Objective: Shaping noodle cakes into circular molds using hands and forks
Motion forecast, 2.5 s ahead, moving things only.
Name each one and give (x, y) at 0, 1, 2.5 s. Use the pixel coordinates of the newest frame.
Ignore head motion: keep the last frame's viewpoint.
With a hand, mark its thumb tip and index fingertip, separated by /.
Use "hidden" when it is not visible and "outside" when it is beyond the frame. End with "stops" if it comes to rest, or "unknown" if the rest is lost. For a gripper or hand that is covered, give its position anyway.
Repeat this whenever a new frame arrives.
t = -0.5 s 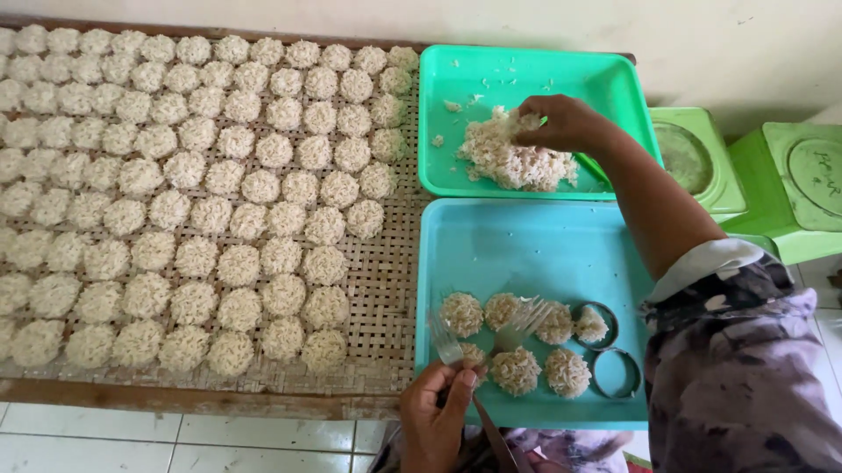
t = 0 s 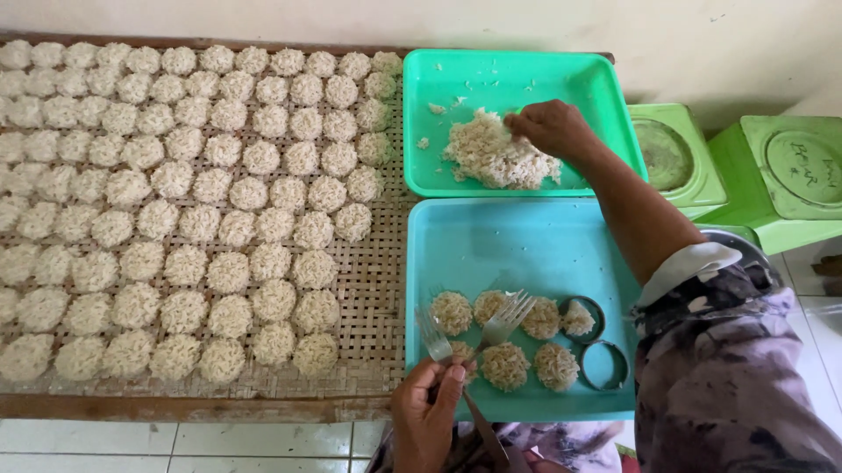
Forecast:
handful of noodles: (501, 131) (618, 277) (605, 361)
left hand: (460, 372)/(462, 383) (461, 362)/(466, 353) (465, 364)/(471, 366)
right hand: (508, 116)/(521, 141) (629, 298)/(602, 265) (614, 321)/(601, 299)

